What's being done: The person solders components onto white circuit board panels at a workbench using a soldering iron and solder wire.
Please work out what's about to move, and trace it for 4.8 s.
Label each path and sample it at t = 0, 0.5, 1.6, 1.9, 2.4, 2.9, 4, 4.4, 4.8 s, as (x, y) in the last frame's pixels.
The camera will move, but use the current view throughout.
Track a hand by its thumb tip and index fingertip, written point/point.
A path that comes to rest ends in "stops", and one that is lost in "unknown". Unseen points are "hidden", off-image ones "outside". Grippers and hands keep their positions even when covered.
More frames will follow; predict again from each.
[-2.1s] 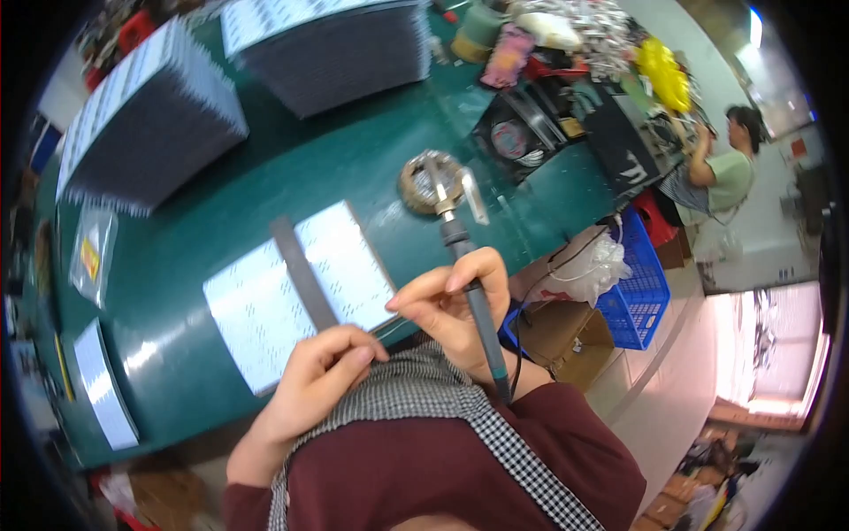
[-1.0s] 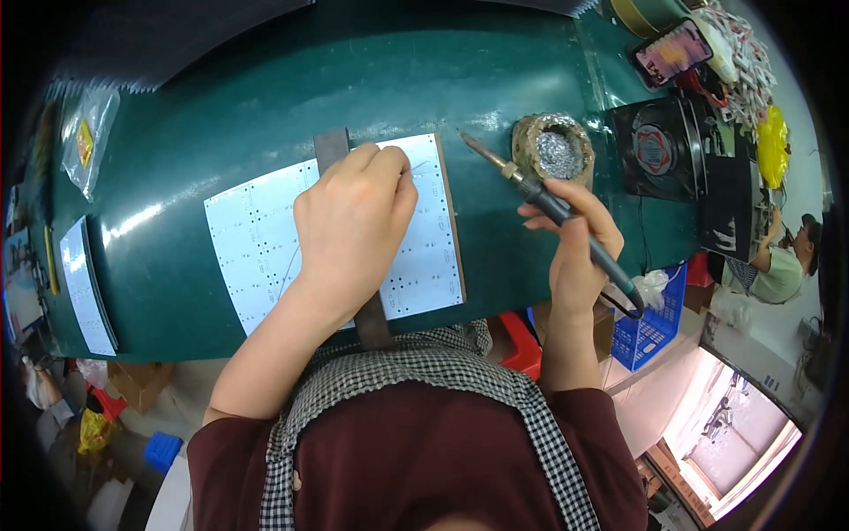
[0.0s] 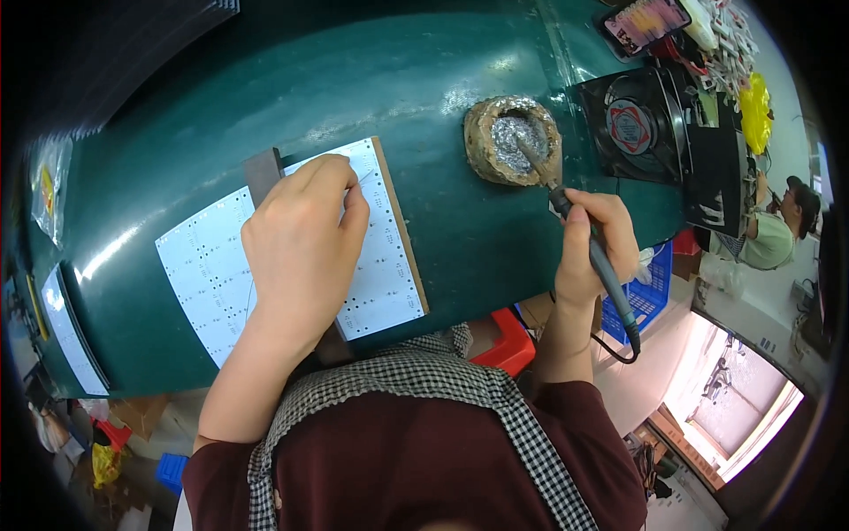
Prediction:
soldering iron: (578, 226) (575, 225) (570, 262) (511, 263) (501, 227) (481, 218) (494, 256) (487, 261) (483, 276)
thin solder wire: (365, 177) (361, 172) (358, 172) (361, 180) (364, 165) (365, 161) (374, 201) (375, 197) (270, 328)
left hand: (348, 190)/(344, 183) (345, 184)/(339, 185) (345, 183)/(338, 188) (350, 191)/(344, 192) (351, 176)/(344, 177) (350, 176)/(343, 171) (362, 219)/(357, 207) (362, 210)/(359, 201) (366, 218)/(360, 212)
right hand: (576, 206)/(576, 194) (565, 205)/(568, 192) (554, 267)/(563, 253) (496, 284)/(485, 270) (491, 224)/(497, 204) (465, 200)/(461, 187) (484, 235)/(479, 224) (474, 239)/(467, 230) (475, 256)/(470, 244)

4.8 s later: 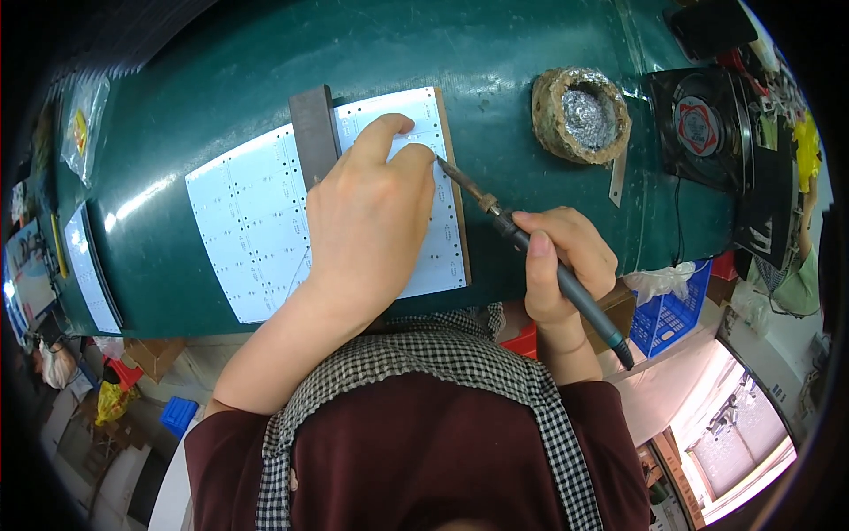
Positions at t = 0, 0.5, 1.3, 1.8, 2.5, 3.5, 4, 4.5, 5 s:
soldering iron: (536, 252) (545, 278) (549, 299) (536, 311) (595, 285) (539, 343) (555, 290) (491, 208) (472, 204)
thin solder wire: (296, 276) (437, 195) (437, 243) (441, 224) (444, 269) (453, 265) (282, 202) (336, 134) (349, 127)
left hand: (418, 172)/(412, 164) (423, 209)/(419, 199) (428, 245)/(424, 236) (430, 234)/(425, 230) (430, 280)/(428, 276) (438, 270)/(432, 268) (309, 197)/(298, 188) (322, 145)/(317, 139) (331, 145)/(329, 139)
right hand: (531, 229)/(527, 216) (539, 258)/(535, 242) (544, 280)/(540, 265) (528, 290)/(528, 276) (571, 268)/(596, 250) (532, 333)/(531, 316) (538, 304)/(560, 274) (482, 200)/(491, 171) (451, 182)/(456, 161)

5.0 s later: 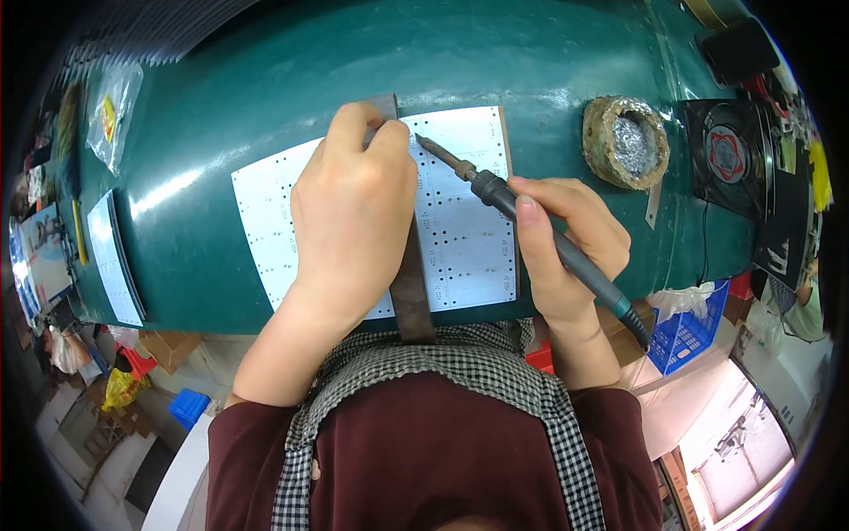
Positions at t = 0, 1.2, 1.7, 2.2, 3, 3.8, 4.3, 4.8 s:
soldering iron: (533, 223) (540, 254) (523, 246) (532, 239) (537, 255) (524, 275) (535, 303) (527, 306)
thin solder wire: (413, 138) (407, 175) (406, 171) (407, 148) (408, 178) (412, 206) (415, 223) (419, 217)
left hand: (393, 154)/(392, 148) (396, 186)/(394, 181) (390, 181)/(388, 175) (391, 160)/(391, 148) (389, 187)/(387, 180) (402, 192)/(402, 184) (401, 233)/(403, 223) (403, 230)/(406, 224)
right hand: (514, 201)/(520, 181) (529, 232)/(532, 214) (512, 223)/(520, 204) (513, 218)/(521, 197) (528, 235)/(533, 216) (512, 254)/(515, 239) (530, 286)/(534, 271) (516, 291)/(520, 278)

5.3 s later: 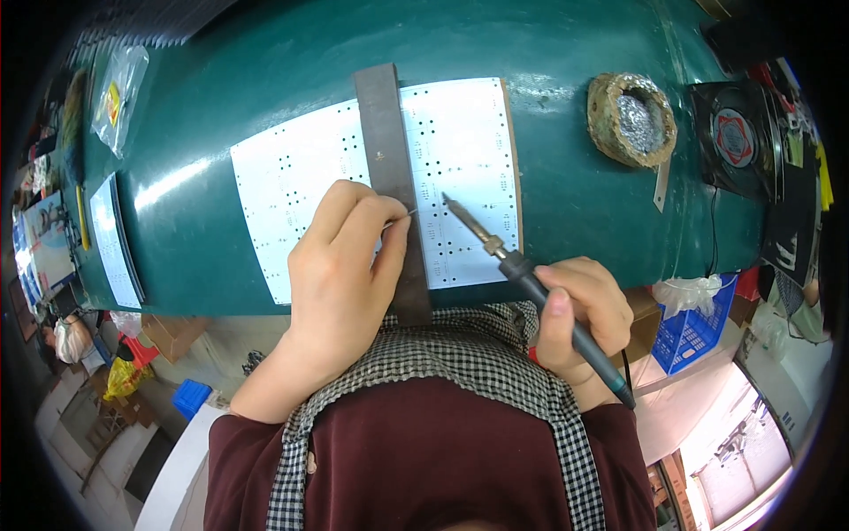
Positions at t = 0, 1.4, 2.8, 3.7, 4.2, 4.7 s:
soldering iron: (541, 295) (628, 283) (530, 335) (531, 344) (521, 346) (524, 355)
thin solder wire: (406, 215) hidden (414, 270) (431, 261) (431, 259) (396, 269)
left hand: (393, 230)/(390, 218) (405, 249)/(402, 240) (408, 270)/(410, 259) (408, 274)/(413, 268) (413, 265)/(416, 259) (381, 279)/(376, 273)
right hand: (539, 286)/(545, 267) (616, 321)/(634, 278) (533, 328)/(537, 310) (532, 342)/(536, 319) (519, 341)/(523, 322) (527, 352)/(531, 331)

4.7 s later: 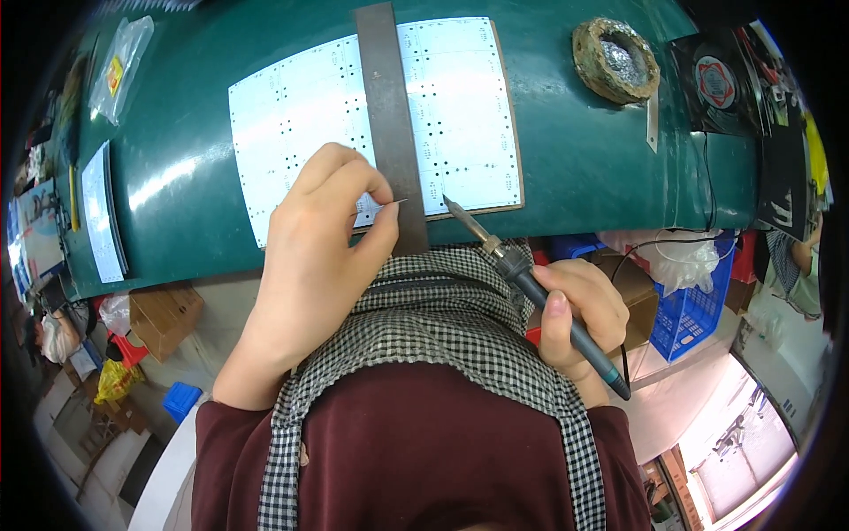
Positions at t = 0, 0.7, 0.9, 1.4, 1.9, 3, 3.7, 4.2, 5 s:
soldering iron: (539, 295) (639, 170) (624, 184) (563, 141) (569, 133) (485, 121) (459, 113) (465, 128) (465, 163)
thin solder wire: (395, 202) (332, 192) (313, 189) (267, 184) (429, 89) (333, 76) (342, 66) (343, 78) (353, 101)
left hand: (378, 215)/(374, 205) (57, 236)/(56, 235) (161, 130)/(157, 121) (398, 107)/(407, 92) (403, 106)/(413, 90) (321, 89)/(311, 79) (336, 79)/(323, 76) (337, 87)/(332, 77) (344, 113)/(339, 106)
right hand: (542, 291)/(544, 267) (625, 182)/(655, 159) (618, 208)/(631, 173) (599, 134)/(570, 128) (582, 118)/(563, 114) (464, 162)/(491, 94) (451, 104)/(449, 84) (466, 119)/(460, 100) (461, 150)/(460, 133)

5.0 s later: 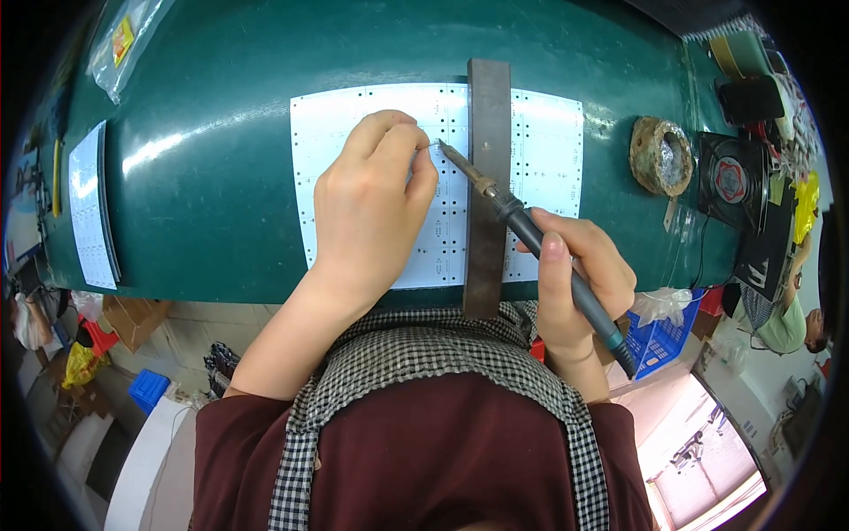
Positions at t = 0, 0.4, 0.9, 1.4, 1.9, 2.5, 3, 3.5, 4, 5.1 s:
soldering iron: (541, 246) (621, 266) (566, 303) (526, 282) (530, 301) (521, 322) (521, 346) (525, 353) (529, 359) (471, 208)
thin solder wire: (430, 146) (430, 180) (427, 187) (435, 180) (427, 224) (434, 221) (419, 268) (433, 252) hidden (352, 117)
left hand: (417, 156)/(415, 148) (414, 185)/(410, 177) (412, 206)/(412, 195) (420, 196)/(420, 184) (421, 225)/(421, 216) (421, 232)/(421, 226) (418, 273)/(416, 265) (417, 260)/(420, 253) (326, 247)/(323, 243) (341, 130)/(335, 130)
right hand: (540, 233)/(540, 216) (623, 276)/(625, 252) (583, 343)/(595, 289) (533, 286)/(533, 263) (535, 307)/(538, 282) (526, 321)/(529, 300) (527, 348)/(531, 329) unknown

